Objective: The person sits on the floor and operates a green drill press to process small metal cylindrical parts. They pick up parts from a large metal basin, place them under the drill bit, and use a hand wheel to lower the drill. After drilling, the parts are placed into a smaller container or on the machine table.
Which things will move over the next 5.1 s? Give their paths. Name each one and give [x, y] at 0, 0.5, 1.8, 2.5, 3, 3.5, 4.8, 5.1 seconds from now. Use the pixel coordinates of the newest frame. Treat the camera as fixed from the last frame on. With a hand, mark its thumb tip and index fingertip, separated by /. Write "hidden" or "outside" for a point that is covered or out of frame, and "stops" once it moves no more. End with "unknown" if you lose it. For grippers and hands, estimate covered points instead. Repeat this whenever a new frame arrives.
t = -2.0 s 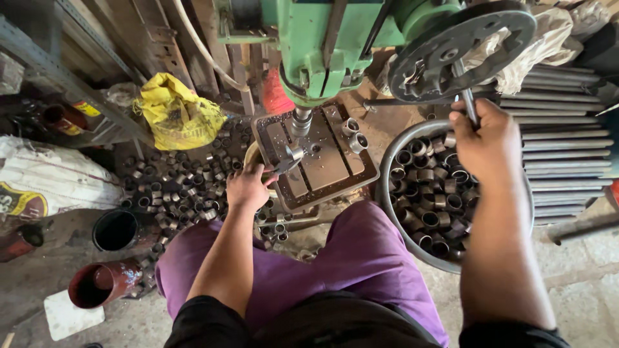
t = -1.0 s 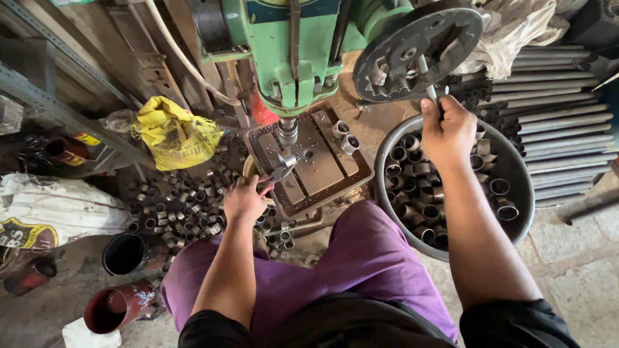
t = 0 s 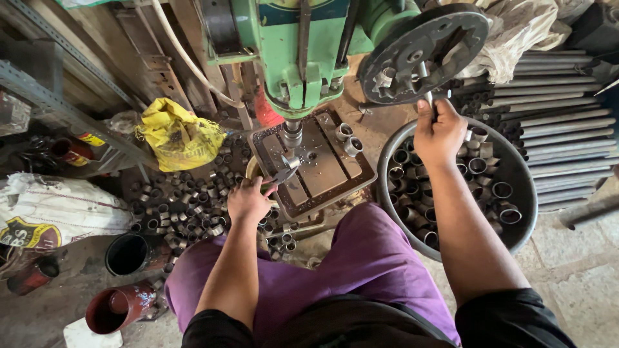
red-handled pliers: [278, 179] [277, 179] [280, 180] [278, 178] [280, 179] [268, 179] [323, 205] [323, 203]
short metal sleeve: hidden hidden hidden hidden hidden hidden [364, 183] [352, 184]
left hand: [274, 187]/[259, 182] [273, 187]/[258, 185] [275, 188]/[261, 184] [274, 188]/[262, 185] [271, 195]/[260, 182] [254, 201]/[248, 183] [295, 230]/[309, 219] [296, 230]/[310, 214]
right hand: [421, 100]/[427, 113] [419, 102]/[422, 112] [442, 105]/[438, 85] [424, 107]/[424, 98] [471, 122]/[565, 79] [508, 169]/[513, 161] [369, 188]/[370, 171] [357, 187]/[358, 171]

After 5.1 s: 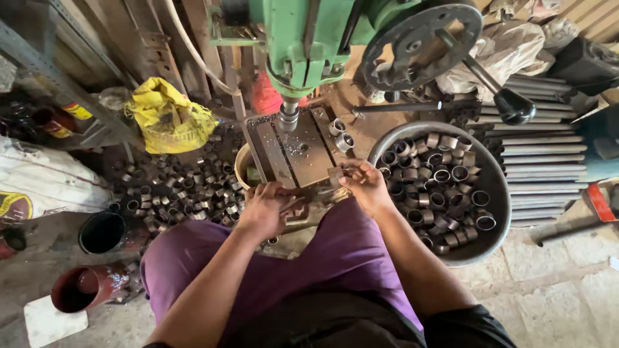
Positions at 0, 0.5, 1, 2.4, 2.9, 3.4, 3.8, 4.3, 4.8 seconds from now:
drill press hand wheel with feed levers: [416, 46] [416, 46] [416, 46] [422, 59] [422, 60] [425, 61] [431, 63] [431, 63] [441, 62]
red-handled pliers: [308, 191] [292, 189] [265, 170] stops
short metal sleeve: [338, 176] [316, 173] [280, 152] stops
left hand: [278, 215]/[293, 200] [270, 199]/[271, 188] [261, 178]/[253, 171] [263, 176]/[251, 172] [262, 177]/[249, 172] [261, 180]/[249, 175] [261, 180]/[250, 177] [261, 181]/[251, 177] [258, 189]/[250, 177]
right hand: [342, 180]/[345, 164] [338, 175]/[343, 160] [506, 99]/[521, 79] [424, 107]/[428, 105] [417, 108]/[421, 109] [414, 109]/[419, 105] [412, 111]/[415, 109] [410, 110]/[410, 113] [449, 63]/[419, 68]

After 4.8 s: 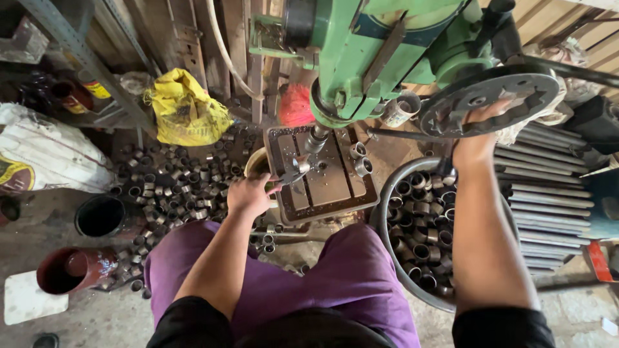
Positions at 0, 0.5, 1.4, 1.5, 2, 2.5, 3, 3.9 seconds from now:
red-handled pliers: [285, 180] [286, 181] [285, 182] [285, 181] [283, 181] [280, 177] [232, 189] [255, 185]
left hand: [275, 196]/[269, 183] [277, 188]/[266, 182] [274, 193]/[266, 182] [273, 191]/[266, 181] [276, 187]/[266, 184] [264, 190]/[262, 171] [231, 201]/[221, 190] [252, 199]/[239, 195]
right hand: [489, 101]/[456, 101] [559, 57]/[547, 37] [465, 151]/[466, 160] [465, 151]/[466, 158] [511, 166]/[538, 148] [553, 194]/outside [432, 199]/[433, 193] [424, 200]/[428, 186]

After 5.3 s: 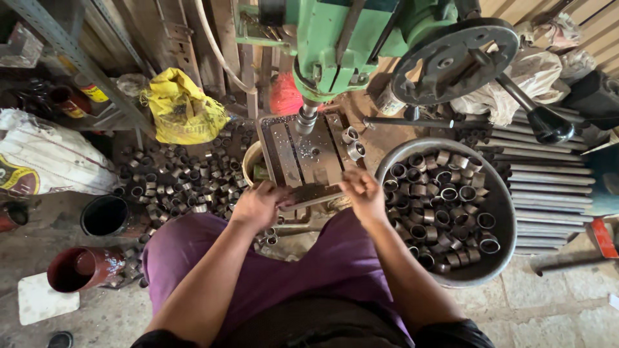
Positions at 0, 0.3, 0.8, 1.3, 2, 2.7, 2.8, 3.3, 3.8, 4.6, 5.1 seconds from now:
drill press hand wheel with feed levers: [449, 63] [449, 63] [460, 76] [450, 75] [452, 73] [453, 73] [454, 73] [453, 74] [453, 73] [461, 73] [471, 82]
red-handled pliers: [304, 194] [286, 174] [282, 167] stops
short metal sleeve: [333, 184] [301, 162] [298, 153] stops
left hand: [278, 201]/[288, 194] [277, 182]/[269, 173] [277, 173]/[268, 165] [268, 176]/[261, 164] [267, 178]/[264, 159] [271, 177]/[261, 169] [272, 177]/[261, 169] [275, 177]/[261, 168] [274, 175]/[264, 168] [270, 176]/[261, 168] [272, 180]/[261, 172]
right hand: [341, 183]/[347, 171] [436, 154]/[442, 149] [470, 127]/[466, 119] [450, 122]/[447, 121] [449, 124]/[448, 122] [454, 124]/[453, 119] [455, 124]/[453, 121] [446, 122]/[446, 115] [440, 120]/[441, 114] [440, 121]/[443, 116] [480, 85]/[453, 90]

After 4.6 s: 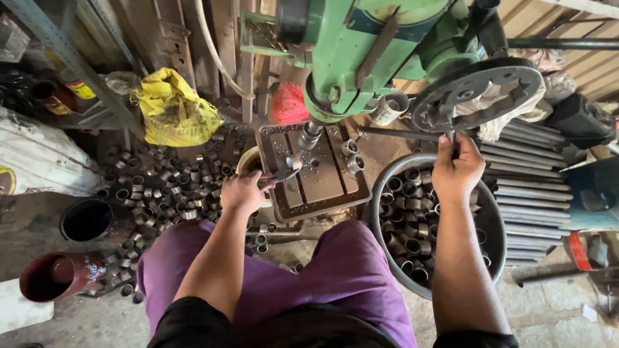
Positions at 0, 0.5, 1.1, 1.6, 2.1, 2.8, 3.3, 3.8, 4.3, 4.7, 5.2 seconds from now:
drill press hand wheel with feed levers: [470, 95] [476, 102] [466, 102] [467, 97] [470, 95] [496, 96] stops
red-handled pliers: [279, 177] [279, 179] [276, 180] [276, 178] [277, 177] [277, 174] [266, 173] [207, 198] [251, 184] [328, 223] [327, 223]
short metal sleeve: hidden hidden hidden hidden hidden hidden hidden hidden hidden [369, 215] [355, 214]
left hand: [269, 186]/[259, 178] [271, 190]/[260, 182] [266, 189]/[255, 182] [268, 188]/[256, 183] [267, 186]/[257, 179] [270, 185]/[260, 173] [250, 189]/[248, 175] [215, 210]/[188, 194] [237, 204]/[237, 194] [293, 235]/[307, 223] [298, 234]/[308, 227]
right hand: [444, 138]/[447, 134] [482, 104]/[454, 107] [534, 31]/[519, 27] [461, 145]/[457, 148] [454, 149]/[455, 147] [533, 184]/[594, 169] [513, 198]/[558, 186] [404, 255]/[416, 253] [414, 237]/[426, 235] [382, 204]/[371, 209] [363, 201]/[360, 216]

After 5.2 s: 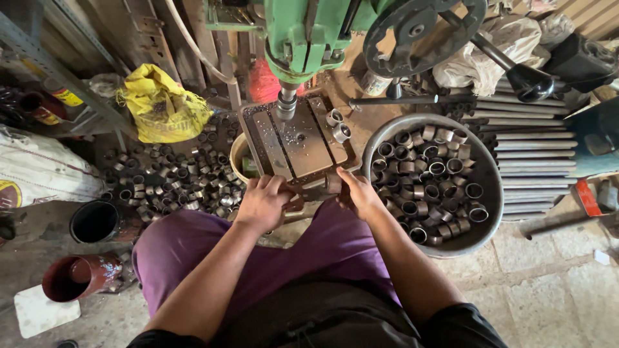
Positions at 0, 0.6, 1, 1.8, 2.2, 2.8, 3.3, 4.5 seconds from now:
red-handled pliers: [308, 193] [306, 187] [309, 190] [309, 202] [287, 181] [263, 156] stops
short metal sleeve: [335, 183] [338, 185] [347, 179] [341, 195] [307, 166] [278, 140] stops
left hand: [280, 206]/[289, 199] [279, 205]/[285, 195] [279, 214]/[292, 202] [280, 227]/[297, 207] [268, 192]/[267, 186] [259, 164]/[247, 160] stops
right hand: [341, 169]/[340, 184] [359, 173]/[331, 179] [341, 189]/[334, 176] [333, 199]/[322, 193] [360, 164]/[359, 153] [517, 80]/[521, 59] [445, 95]/[440, 87] [411, 90]/[414, 89]

